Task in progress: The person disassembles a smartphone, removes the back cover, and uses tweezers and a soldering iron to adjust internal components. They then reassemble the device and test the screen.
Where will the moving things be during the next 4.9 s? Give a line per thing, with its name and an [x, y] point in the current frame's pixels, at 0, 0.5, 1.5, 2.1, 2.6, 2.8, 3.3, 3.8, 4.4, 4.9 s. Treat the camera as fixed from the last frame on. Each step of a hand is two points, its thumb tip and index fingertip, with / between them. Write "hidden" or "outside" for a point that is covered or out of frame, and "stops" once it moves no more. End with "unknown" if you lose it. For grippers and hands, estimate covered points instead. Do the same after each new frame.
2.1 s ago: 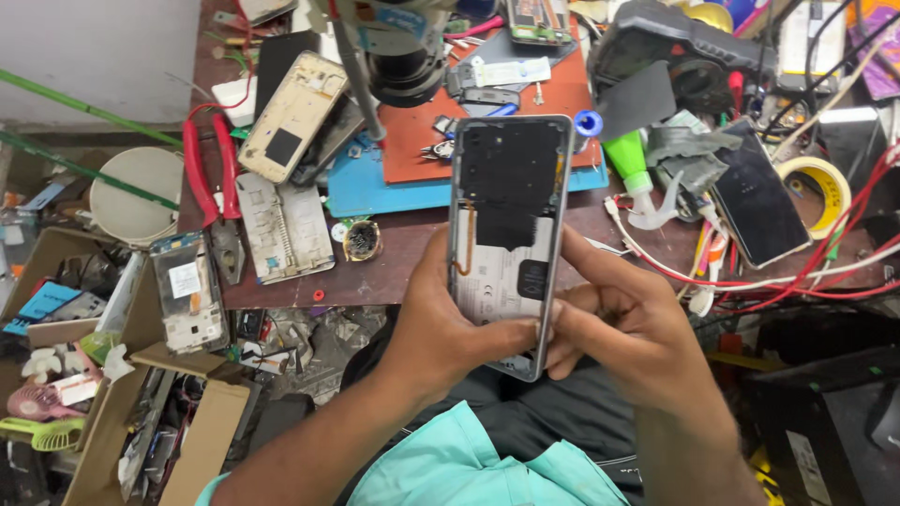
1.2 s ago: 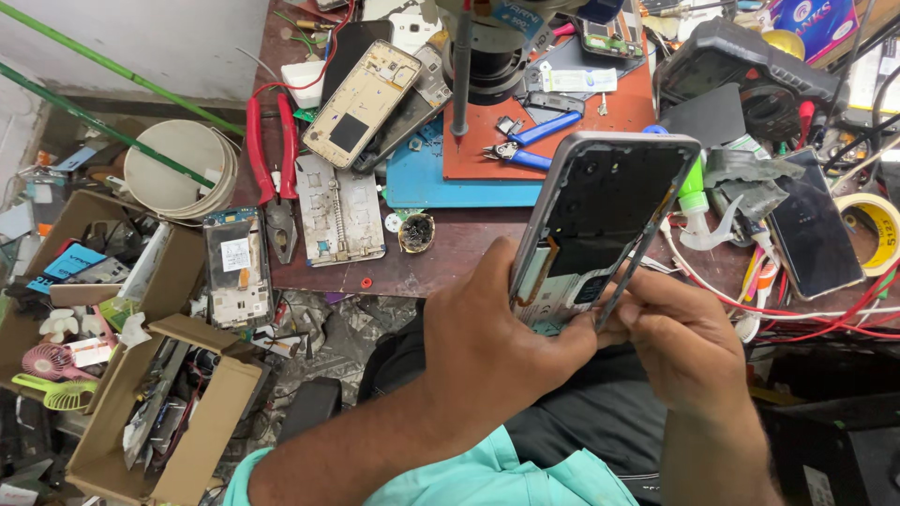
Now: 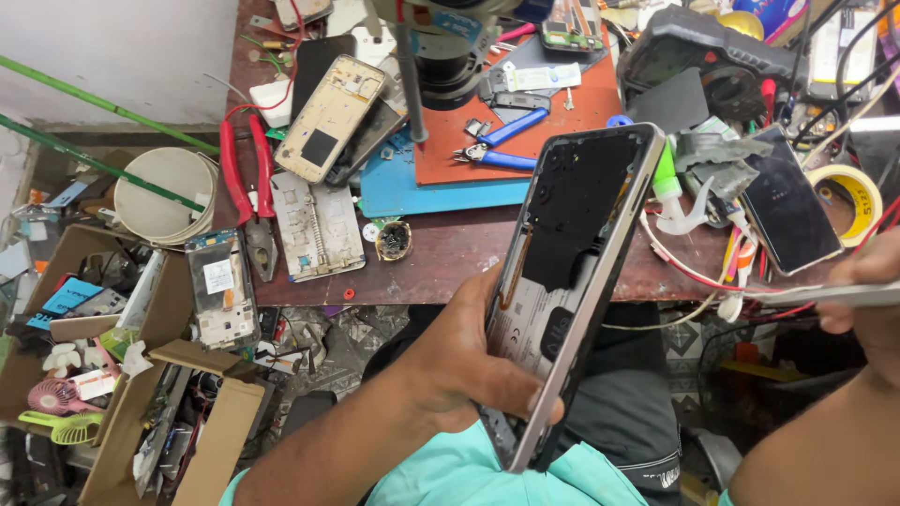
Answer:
smartphone with back cover removed: [570, 288] [578, 301] [608, 322] [612, 328] [607, 324] [607, 325] [602, 308] [604, 263] [615, 274] [613, 277]
curved metal tweezers: [844, 295] [837, 381] [800, 406] [812, 393] [810, 383] [807, 378] [828, 358] [840, 308] [794, 386] [777, 391]
left hand: [551, 407]/[572, 288] [564, 410]/[579, 297] [585, 429]/[607, 320] [586, 431]/[610, 322] [578, 414]/[607, 330] [578, 417]/[607, 332] [612, 411]/[600, 311] [593, 354]/[542, 297] [587, 350]/[536, 315] [590, 355]/[540, 320]
right hand: [759, 272]/[756, 254] [882, 398]/[863, 377] [741, 399]/[878, 377] [753, 388]/[888, 371] [744, 360]/[838, 361] [762, 360]/[856, 352] [803, 363]/[888, 346] [780, 378]/[812, 351] [736, 356]/[851, 405] [717, 394]/[786, 371]

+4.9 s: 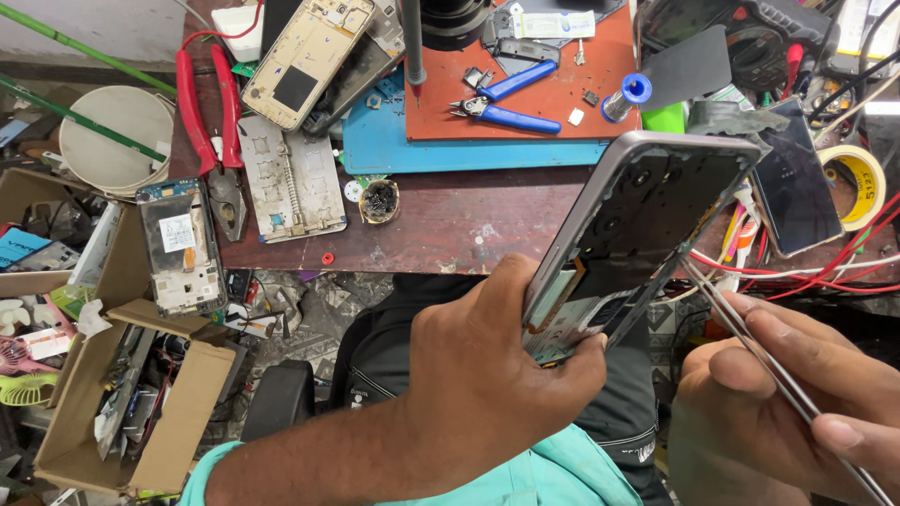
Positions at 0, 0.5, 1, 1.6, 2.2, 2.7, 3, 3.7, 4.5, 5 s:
smartphone with back cover removed: [629, 253] [630, 254] [633, 255] [639, 258] [646, 265] [646, 263] [647, 262] [652, 257] [651, 253] [631, 243]
curved metal tweezers: [782, 379] [779, 381] [778, 384] [769, 387] [773, 386] [755, 388] [753, 384] [782, 380] [762, 385] [781, 390]
left hand: [594, 336]/[544, 296] [595, 338]/[545, 293] [594, 334]/[543, 295] [593, 335]/[547, 296] [597, 343]/[553, 306] [607, 357]/[555, 307] [606, 357]/[551, 302] [608, 364]/[554, 286] [612, 367]/[564, 285] [609, 356]/[561, 275]
right hand: [726, 382]/[796, 360] [723, 385]/[789, 362] [723, 382]/[784, 361] [725, 378]/[781, 362] [732, 376]/[780, 362] [733, 364]/[778, 356] [725, 359]/[776, 360] [763, 378]/[826, 368] [726, 350]/[781, 341] [754, 359]/[814, 403]

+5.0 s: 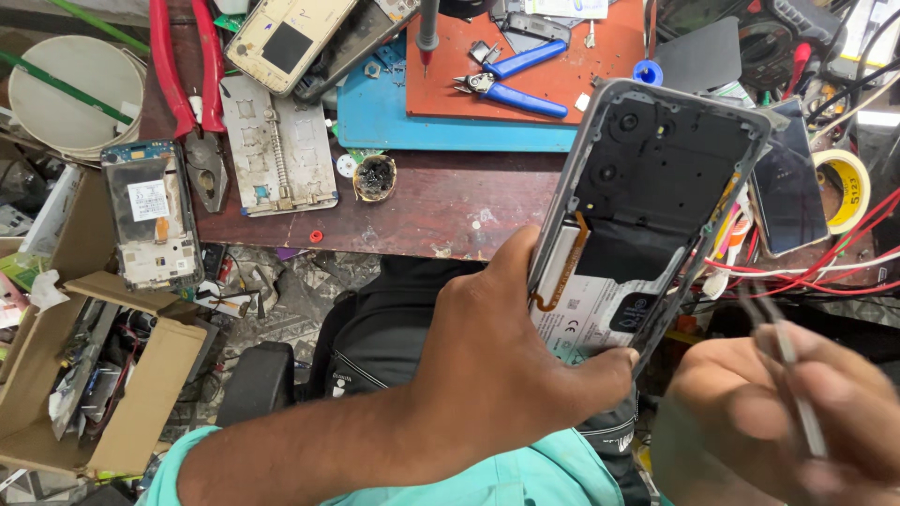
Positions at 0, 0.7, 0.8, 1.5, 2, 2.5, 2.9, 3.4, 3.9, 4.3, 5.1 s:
smartphone with back cover removed: [647, 232] [577, 226] [570, 228] [566, 200] [582, 191] [581, 194] [596, 208] [599, 213] [625, 223] [631, 231] [634, 242]
curved metal tweezers: [787, 387] [657, 410] [648, 406] [749, 273] [743, 275] [737, 279] [744, 275] [749, 280] [756, 275] stops
left hand: [618, 348]/[571, 262] [605, 319]/[549, 252] [609, 317]/[550, 245] [604, 301]/[552, 223] [611, 298]/[549, 216] [603, 310]/[556, 224] [610, 322]/[562, 235] [623, 326]/[571, 235] [625, 331]/[581, 249] [625, 337]/[575, 259] [643, 354]/[617, 267]
right hand: [760, 355]/[820, 400] [673, 388]/[685, 371] [674, 388]/[679, 374] [732, 267]/[738, 281] [730, 276]/[733, 291] [719, 280]/[726, 298] [732, 277]/[735, 290] [741, 285]/[743, 305] [765, 283]/[752, 301] [767, 278]/[744, 297] [782, 283]/[712, 296]

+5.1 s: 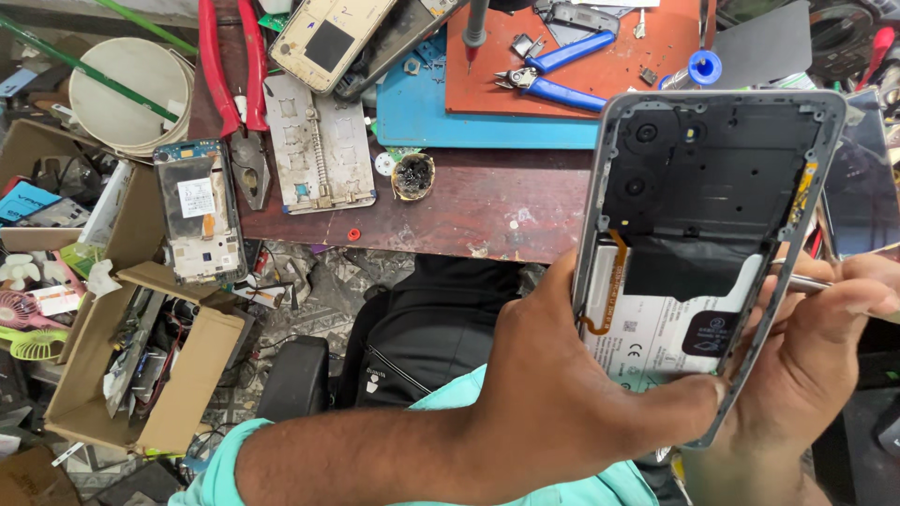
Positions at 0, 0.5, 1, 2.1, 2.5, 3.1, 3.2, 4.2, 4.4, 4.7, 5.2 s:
smartphone with back cover removed: [699, 256] [715, 255] [721, 262] [709, 258] [716, 257] [719, 254] [720, 254] [671, 203] [547, 137] [554, 157] [558, 158]
curved metal tweezers: [837, 291] [839, 285] [843, 284] outside [811, 450] [815, 453] [817, 454] [834, 425] [848, 246] [778, 98] [761, 55]
left hand: [708, 379]/[677, 281] [709, 375]/[672, 275] [711, 379]/[654, 275] [698, 372]/[634, 278] [687, 361]/[621, 283] [693, 363]/[625, 295] [692, 361]/[626, 294] [666, 303]/[590, 234] [584, 215]/[534, 158] [585, 219]/[542, 165] [584, 223]/[539, 172]
right hand: [859, 299]/[776, 311] [857, 303]/[800, 302] [876, 303]/[798, 295] outside/[872, 327] [795, 399]/[797, 370] [810, 435]/[827, 407] [813, 441]/[825, 411] [817, 376]/[898, 369] [782, 226]/[896, 214] [686, 79]/[758, 65] [679, 52]/[739, 23]

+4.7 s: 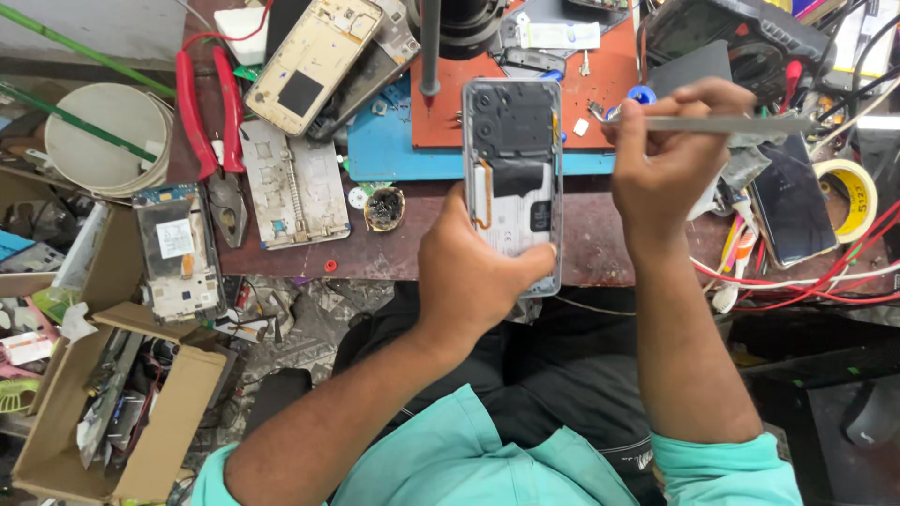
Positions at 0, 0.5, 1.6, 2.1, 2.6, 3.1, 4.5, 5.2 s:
smartphone with back cover removed: [513, 186] [518, 185] [608, 234] [644, 253] [638, 250] [630, 249] [540, 196] [584, 234]
curved metal tweezers: [707, 125] [690, 87] [724, 218] [744, 243] [758, 246] [754, 241] [655, 284] [684, 269]
left hand: [546, 240]/[503, 193] [546, 244]/[503, 199] [602, 321]/[538, 257] [608, 343]/[556, 287] [609, 346]/[560, 278] [612, 358]/[565, 278] [559, 283]/[522, 243] [600, 311]/[563, 259]
right hand: [629, 110]/[687, 97] [621, 87]/[669, 61] [699, 275]/[650, 244] [694, 303]/[681, 271] [689, 305]/[672, 265] [685, 303]/[674, 257] [593, 322]/[577, 299] [656, 304]/[606, 286]

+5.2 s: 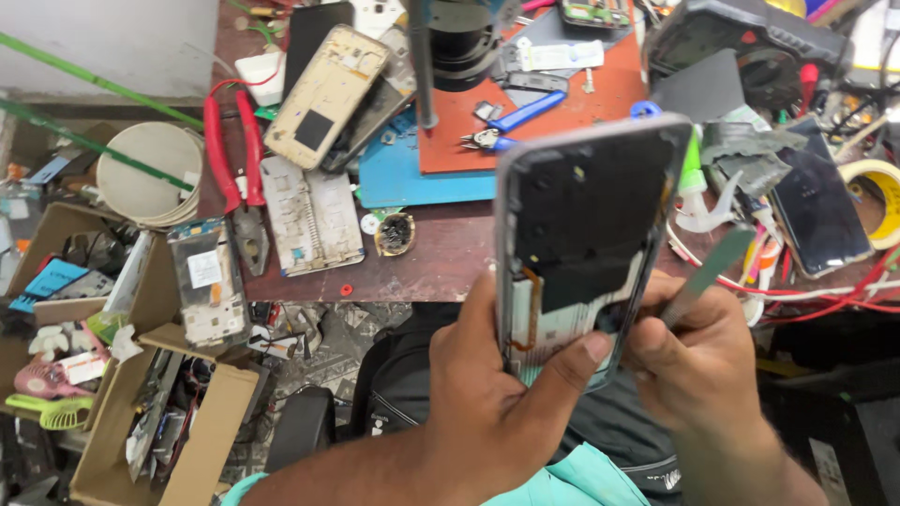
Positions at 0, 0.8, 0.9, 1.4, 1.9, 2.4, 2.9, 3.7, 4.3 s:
smartphone with back cover removed: [584, 257] [601, 294] [612, 307] [616, 314] [611, 301] [598, 289] [577, 276] [573, 310] [579, 331]
curved metal tweezers: [692, 288] [779, 254] [813, 250] [821, 253] [792, 251] [752, 219] [720, 230] [630, 448] [656, 484]
left hand: [596, 337]/[559, 284] [611, 364]/[583, 308] [617, 371]/[594, 322] [613, 371]/[592, 337] [613, 356]/[575, 329] [600, 341]/[572, 309] [595, 331]/[573, 286] [603, 386]/[575, 303] [602, 440]/[573, 405]
right hand: [663, 325]/[614, 306] [735, 290]/[651, 278] [757, 285]/[681, 269] [710, 284]/[691, 280] [708, 264]/[676, 258] [691, 247]/[670, 260] [648, 260]/[617, 258] [641, 334]/[644, 305] [636, 395]/[633, 356]

